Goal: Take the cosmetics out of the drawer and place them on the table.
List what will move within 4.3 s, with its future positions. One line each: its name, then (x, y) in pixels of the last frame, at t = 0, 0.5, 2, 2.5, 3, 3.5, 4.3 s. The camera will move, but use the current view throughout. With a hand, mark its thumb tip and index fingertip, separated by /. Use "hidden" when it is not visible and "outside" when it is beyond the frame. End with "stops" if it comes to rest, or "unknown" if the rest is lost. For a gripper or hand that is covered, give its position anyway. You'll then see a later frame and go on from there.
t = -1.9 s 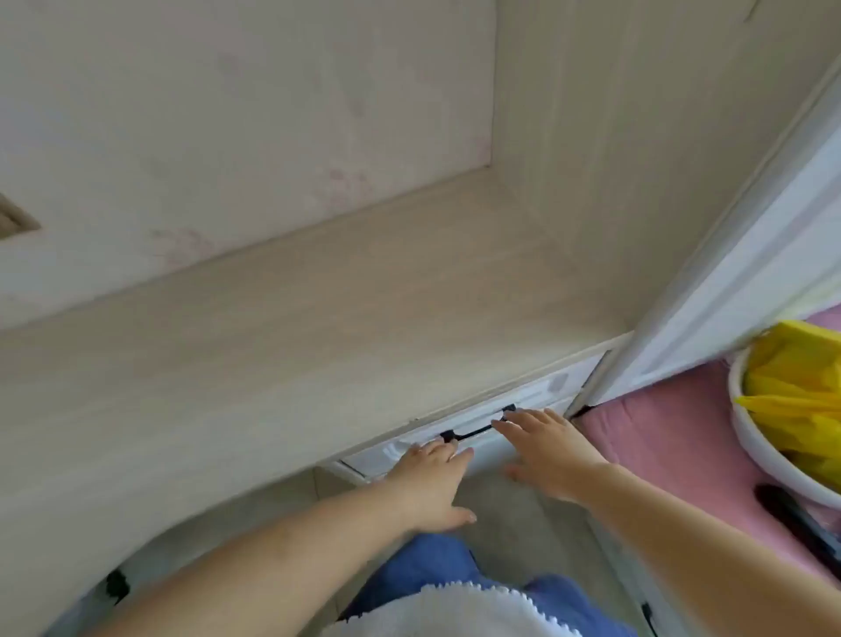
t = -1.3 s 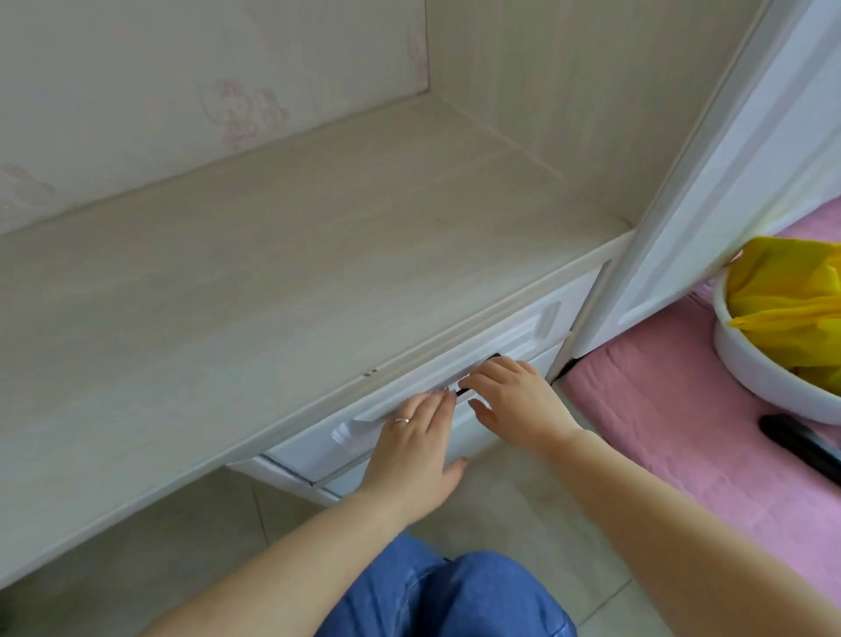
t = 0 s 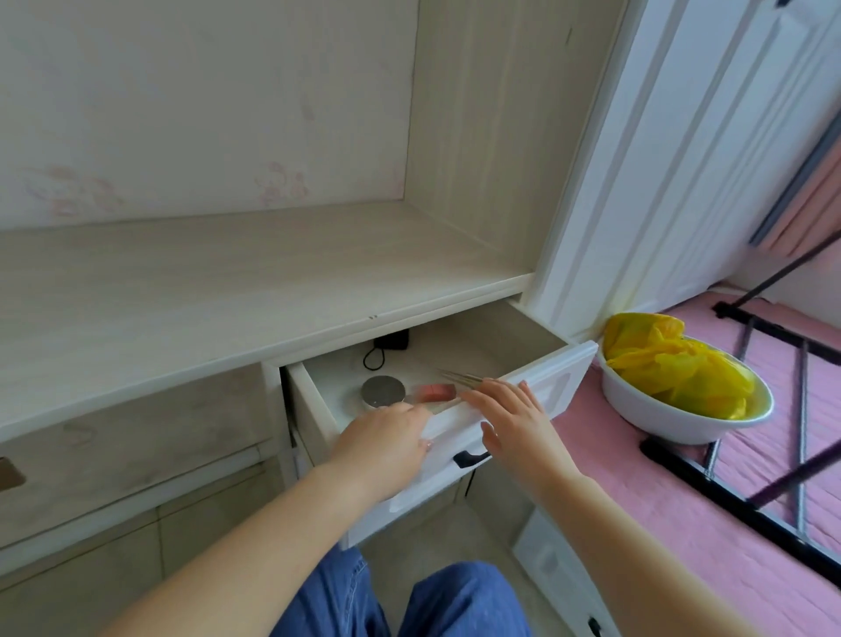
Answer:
white drawer with black handle: (440, 407) (459, 443) (472, 460) stops
round white powder compact: (382, 390) (382, 390) (439, 430) (414, 373) (129, 261) outside outside
pink lip gloss tube: (434, 393) (434, 393) (461, 430) (454, 380) (203, 263) outside outside
left hand: (430, 429)/(427, 413) (471, 481)/(462, 459) (419, 467)/(430, 435) (414, 412)/(426, 375) (170, 290)/(177, 245) outside outside
right hand: (491, 430)/(466, 394) (523, 463)/(501, 431) (482, 449)/(471, 427) (462, 404)/(460, 393) (230, 280)/(221, 261) outside outside

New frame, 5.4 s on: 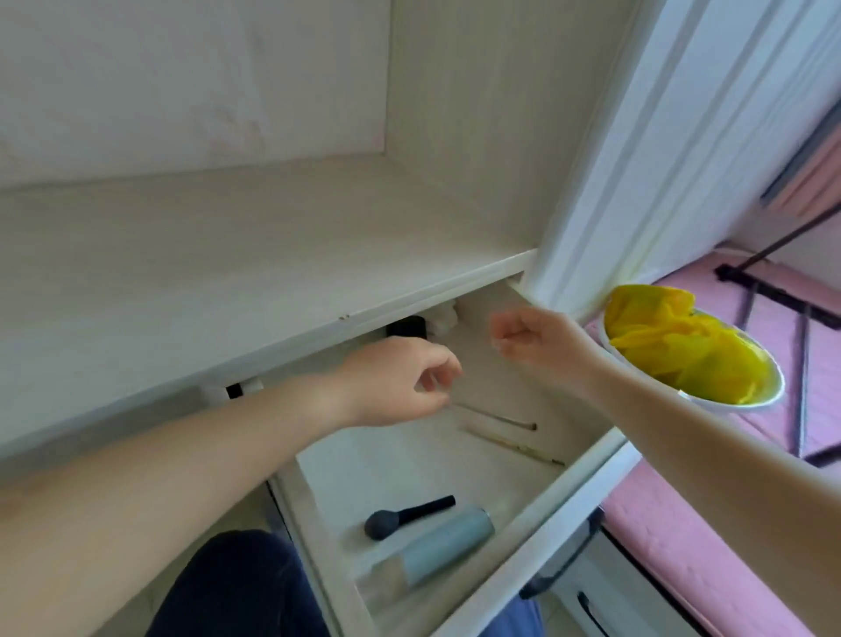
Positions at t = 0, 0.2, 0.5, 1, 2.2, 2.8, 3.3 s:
black powder brush: (406, 516) (406, 516) (410, 516) (436, 499) outside outside outside
small gold-handled makeup brush: (515, 447) (515, 447) (515, 447) (497, 441) outside outside outside
left hand: (453, 397)/(464, 378) (460, 472)/(464, 450) (424, 508)/(421, 486) (414, 491)/(418, 486) outside outside outside
right hand: (495, 348)/(486, 328) (498, 407)/(489, 396) (504, 437)/(499, 427) (508, 438)/(512, 436) outside outside outside

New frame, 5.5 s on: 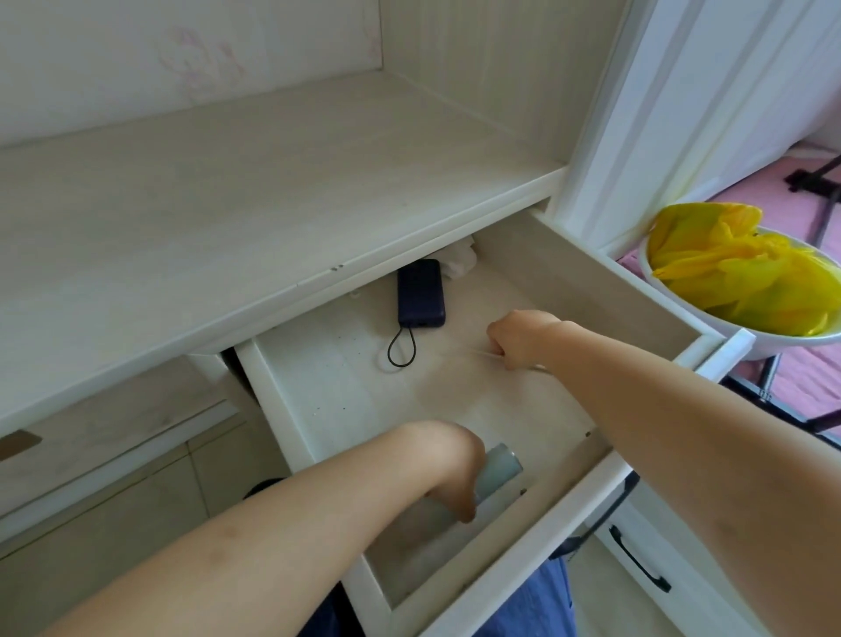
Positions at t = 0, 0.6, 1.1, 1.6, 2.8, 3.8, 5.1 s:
white drawer with black handle: (486, 414) (486, 414) (486, 414) hidden hidden (474, 418) (437, 361)
thin pale pink eyeshadow brush: (506, 359) (357, 319) (89, 200) (12, 196) outside stops
light blue cosmetic bottle: (481, 481) (207, 250) outside outside outside stops
left hand: (466, 513)/(449, 487) (224, 272)/(231, 231) outside outside outside (558, 593)/(551, 488) (400, 389)/(396, 290)
right hand: (510, 356)/(506, 354) (371, 318)/(362, 323) (87, 194)/(89, 206) (14, 188)/(15, 203) outside/(17, 189) (616, 505)/(544, 457) (469, 353)/(421, 277)

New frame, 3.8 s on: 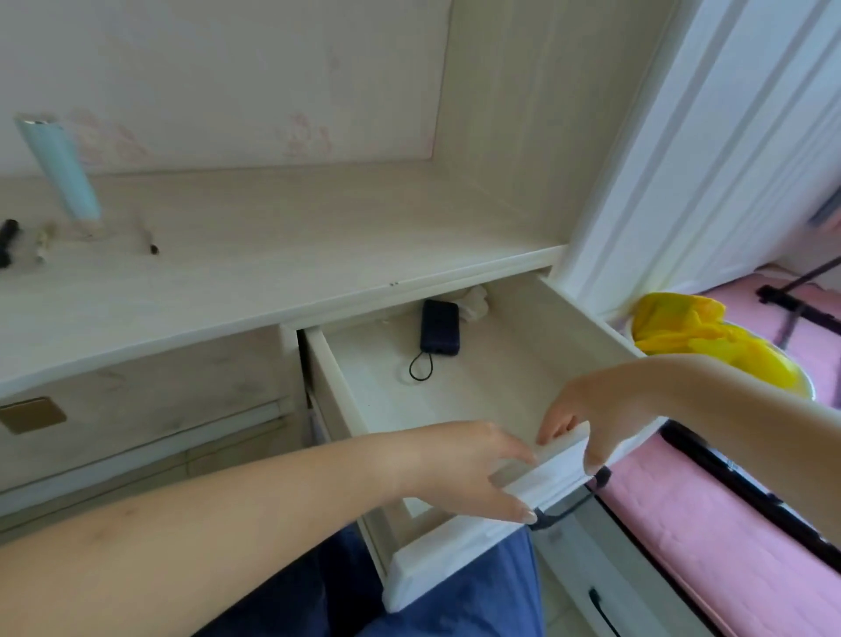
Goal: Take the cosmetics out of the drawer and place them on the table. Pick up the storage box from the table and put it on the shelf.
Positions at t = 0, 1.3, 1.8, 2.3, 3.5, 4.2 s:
white drawer with black handle: (480, 420) (454, 373) (440, 349) (433, 337) (435, 328) (435, 328)
left hand: (539, 507)/(539, 452) (432, 374)/(440, 301) (405, 338)/(390, 247) (390, 318)/(376, 245) (411, 262)/(399, 217) (382, 135)/(367, 111)
right hand: (586, 471)/(535, 443) (483, 362)/(455, 301) (448, 325)/(432, 246) (444, 323)/(427, 260) (431, 245)/(430, 212) (394, 138)/(389, 100)

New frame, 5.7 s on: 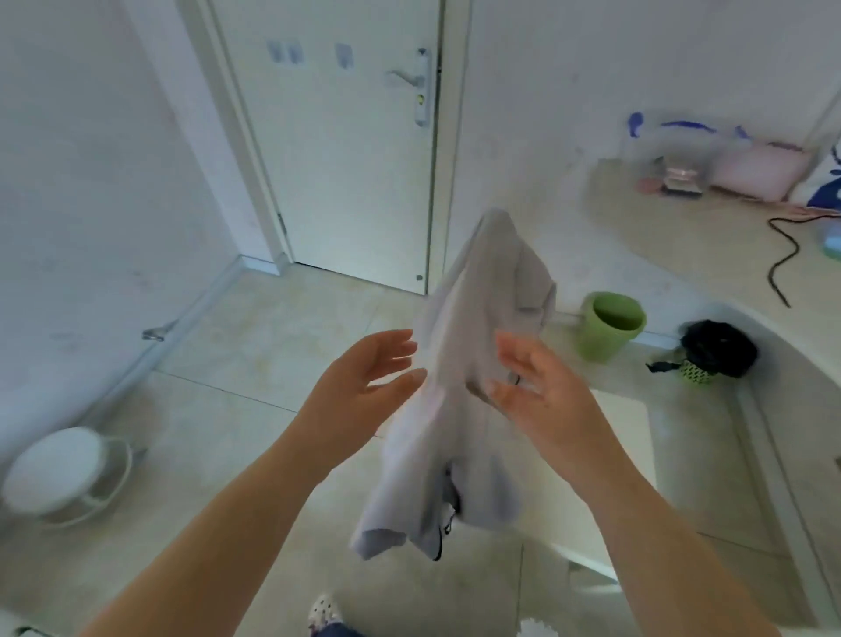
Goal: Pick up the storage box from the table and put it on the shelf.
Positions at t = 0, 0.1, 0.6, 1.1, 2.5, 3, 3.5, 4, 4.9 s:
clear storage box with blue handle: (683, 155) (683, 155) (683, 155) (683, 155) (683, 155) (671, 159) (659, 162) (618, 156) (396, 190)
left hand: (422, 372)/(419, 332) (338, 346)/(334, 308) (221, 261)/(219, 238) (337, 145)/(339, 131) (641, 107)/(631, 129) (641, 120)/(636, 133) (629, 120)/(625, 130) (607, 103)/(599, 117) (444, 136)/(440, 153)
right hand: (481, 378)/(491, 328) (389, 352)/(405, 309) (268, 258)/(283, 229) (369, 150)/(384, 133) (704, 117)/(726, 115) (729, 133)/(747, 138) (725, 141)/(733, 145) (663, 140)/(670, 144) (347, 172)/(351, 180)

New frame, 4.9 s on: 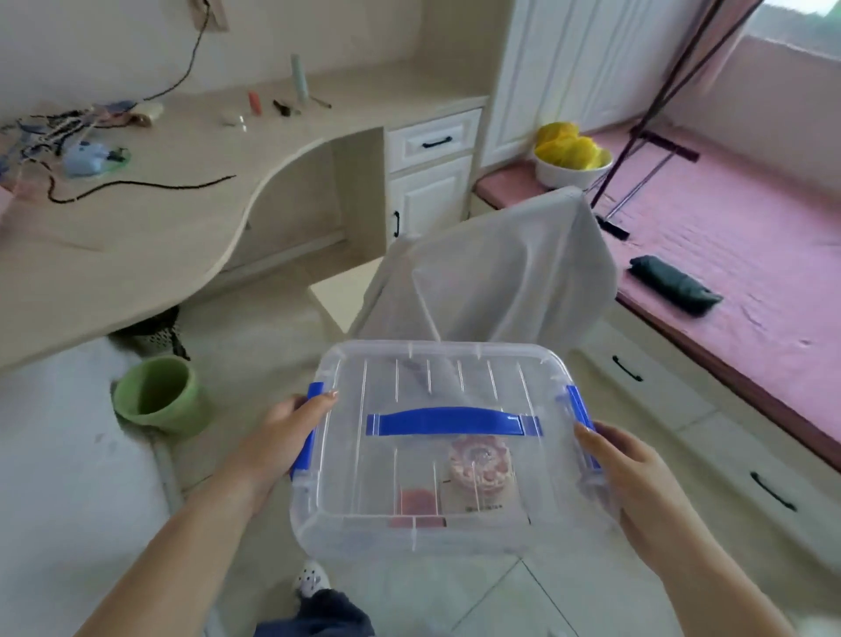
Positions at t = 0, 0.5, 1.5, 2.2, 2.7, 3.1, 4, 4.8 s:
clear storage box with blue handle: (451, 444) (735, 458) (715, 185) (558, 114) (455, 56) (410, 42) (386, 60) (386, 68)
left hand: (344, 387)/(345, 414) (672, 377)/(641, 397) (679, 141)/(666, 162) (528, 94)/(534, 108) (422, 34)/(419, 43) (374, 18)/(375, 27) (348, 42)/(347, 51) (342, 57)/(337, 55)
right hand: (572, 430)/(562, 427) outside (799, 162)/(789, 166) (594, 82)/(587, 87) (487, 29)/(484, 34) (436, 17)/(437, 26) (414, 37)/(413, 42) (424, 46)/(418, 45)

